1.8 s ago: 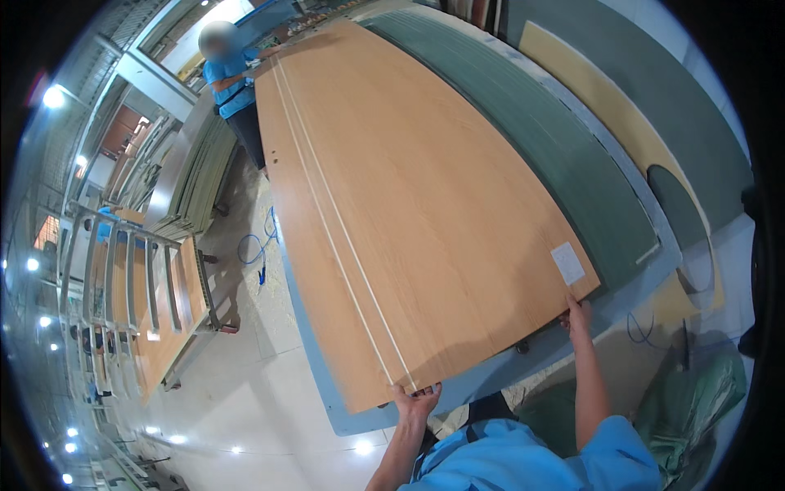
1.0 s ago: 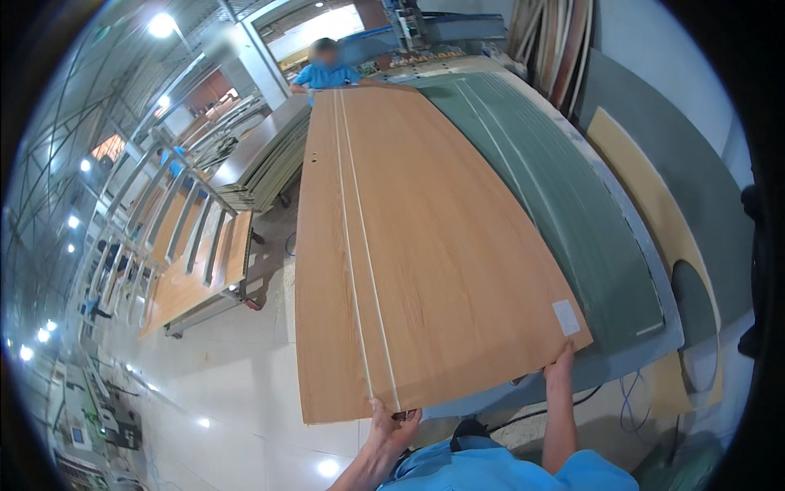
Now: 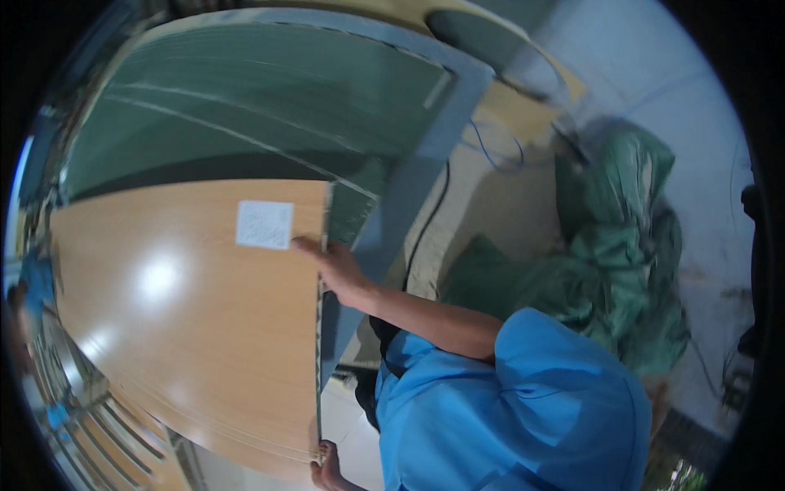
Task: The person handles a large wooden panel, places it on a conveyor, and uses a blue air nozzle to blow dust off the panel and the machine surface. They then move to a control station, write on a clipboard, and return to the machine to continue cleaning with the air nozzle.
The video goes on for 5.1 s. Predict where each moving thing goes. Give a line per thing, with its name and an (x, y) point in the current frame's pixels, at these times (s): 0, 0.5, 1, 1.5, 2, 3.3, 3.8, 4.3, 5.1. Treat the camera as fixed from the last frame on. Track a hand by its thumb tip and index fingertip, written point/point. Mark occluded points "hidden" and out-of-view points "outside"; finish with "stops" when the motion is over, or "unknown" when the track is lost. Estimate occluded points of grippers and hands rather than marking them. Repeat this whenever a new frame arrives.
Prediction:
large wooden door panel: (184, 301) (217, 324) (265, 325) (325, 322) (403, 304) (471, 384) (373, 464) outside outside
left hand: (307, 455)/(311, 448) (382, 453)/(393, 439) (449, 397)/(448, 384) (505, 331)/(499, 325) (560, 298)/(554, 292) (594, 335)/(571, 325) (550, 447)/(539, 439) outside/(478, 484) outside
right hand: (300, 245)/(298, 250) (383, 223)/(379, 222) (435, 145)/(424, 157) (459, 115)/(445, 126) (492, 105)/(478, 118) (493, 160)/(477, 186) (318, 359)/(315, 369) (265, 470)/(280, 468) (218, 478)/(228, 474)

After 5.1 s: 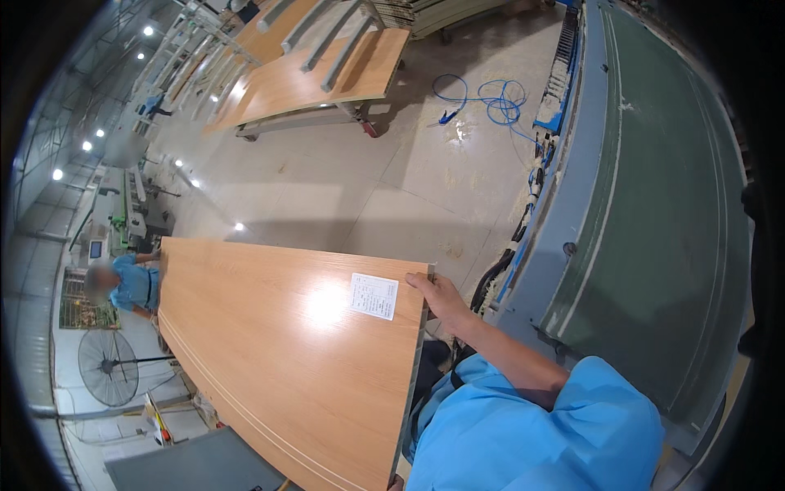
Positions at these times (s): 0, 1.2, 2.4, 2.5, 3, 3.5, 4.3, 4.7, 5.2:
large wooden door panel: (276, 331) (266, 213) (457, 168) (492, 157) (553, 105) (602, 83) (649, 23) hidden hidden
left hand: (367, 469)/(371, 464) (399, 298)/(399, 281) (603, 180)/(586, 183) (621, 156)/(605, 161) (638, 101)/(630, 111) (657, 99)/(650, 106) (698, 116)/(688, 113) (704, 110)/(699, 110) (674, 102)/(668, 101)
right hand: (409, 276)/(406, 283) (376, 90)/(381, 109) (429, 45)/(433, 60) (441, 38)/(444, 53) (460, 26)/(464, 40) outside/(482, 6) unknown

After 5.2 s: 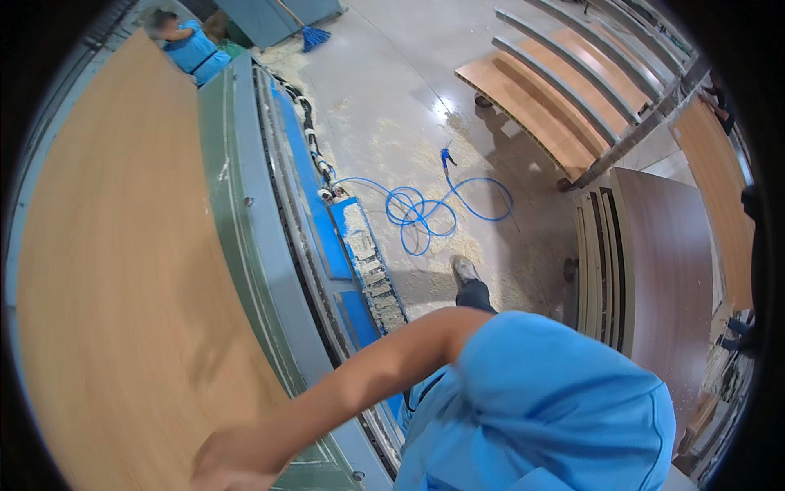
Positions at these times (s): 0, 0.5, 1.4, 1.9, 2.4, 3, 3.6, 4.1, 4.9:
large wooden door panel: (129, 245) (188, 415) stops
blue air nozzle with hose: (446, 156) (446, 156) (397, 105) (260, 40) (249, 78) (240, 161) (266, 300) (331, 422) (266, 406)
left hand: (320, 391)/(329, 387) (402, 339)/(406, 346) (464, 291)/(470, 298) (401, 248)/(407, 252) (437, 175)/(445, 175) (445, 138)/(450, 141) (502, 205)/(501, 206) (495, 317)/(495, 314) (333, 485)/(331, 487)
right hand: outside/(209, 478) (450, 177)/(461, 173) (399, 100)/(398, 112) (255, 34)/(263, 41) (238, 73)/(250, 69) (231, 156)/(243, 150) (256, 294)/(278, 293) (336, 421)/(334, 403) (263, 422)/(276, 419)

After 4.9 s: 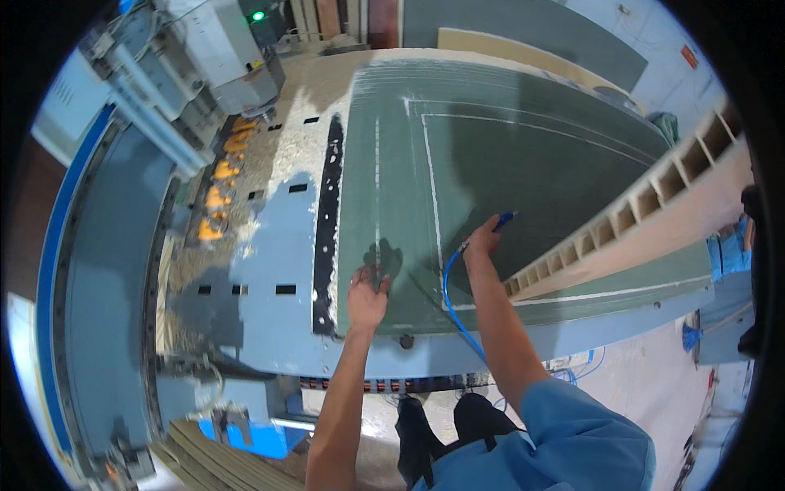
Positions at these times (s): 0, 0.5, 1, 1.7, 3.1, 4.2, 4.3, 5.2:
large wooden door panel: (656, 221) (656, 221) (656, 221) (656, 221) (656, 221) (671, 179) (672, 175) (661, 147)
blue air nozzle with hose: (502, 221) (500, 149) (614, 252) (599, 201) (484, 357) hidden hidden hidden
left hand: (386, 278)/(377, 267) (385, 244)/(373, 224) (384, 241)/(364, 228) (384, 242)/(363, 230) (374, 243)/(371, 228) (572, 236)/(519, 199) (571, 239)/(518, 201) (583, 250)/(551, 228)
right hand: (494, 212)/(481, 224) (500, 151)/(483, 160) (617, 251)/(605, 247) (608, 202)/(596, 205) (496, 358)/(487, 373) (528, 392)/(517, 385) (517, 343)/(496, 338) (490, 290)/(480, 289)

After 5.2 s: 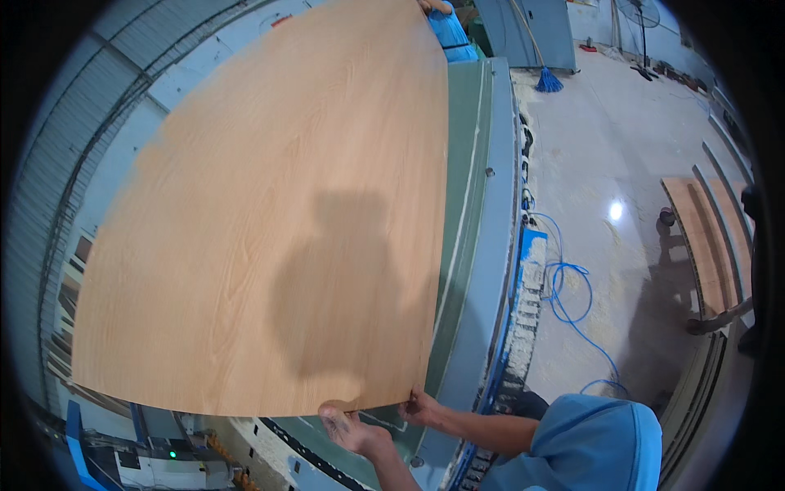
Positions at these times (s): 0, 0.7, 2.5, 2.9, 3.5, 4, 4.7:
large wooden door panel: (300, 203) (304, 195) (357, 173) (286, 295) (269, 285) (261, 280) (310, 216)
left hand: (319, 411)/(323, 397) (349, 413)/(345, 397) (392, 408)/(393, 396) (400, 438)/(402, 427) (395, 438)/(398, 434) (244, 477)/(249, 466) (246, 488)/(239, 475)
right hand: (412, 380)/(404, 392) (182, 269)/(151, 214) unknown

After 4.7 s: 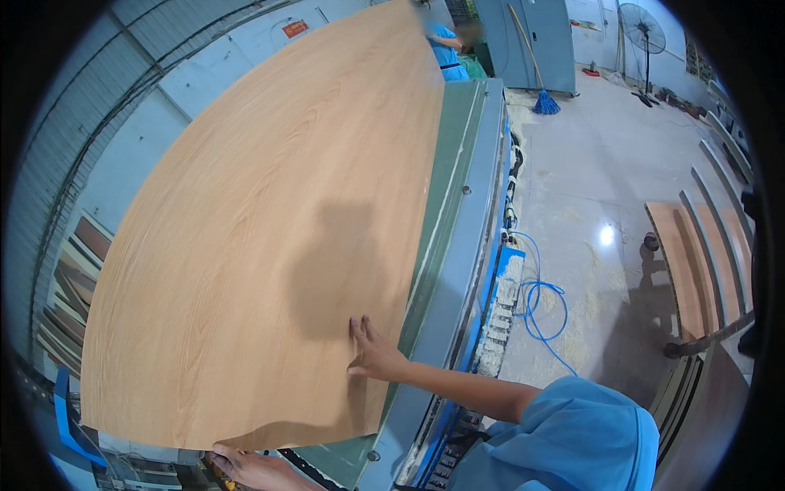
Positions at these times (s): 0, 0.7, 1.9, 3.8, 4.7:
large wooden door panel: (288, 221) (300, 210) (317, 243) (371, 230) (372, 261)
left hand: (209, 448)/(207, 440) (196, 438)/(195, 437) (196, 385)/(201, 379) (314, 404)/(318, 402) (315, 425)/(319, 421)
right hand: (351, 372)/(355, 320) (351, 380)/(354, 330) (330, 385)/(330, 359) (458, 369)/(456, 360) (539, 364)/(538, 366)

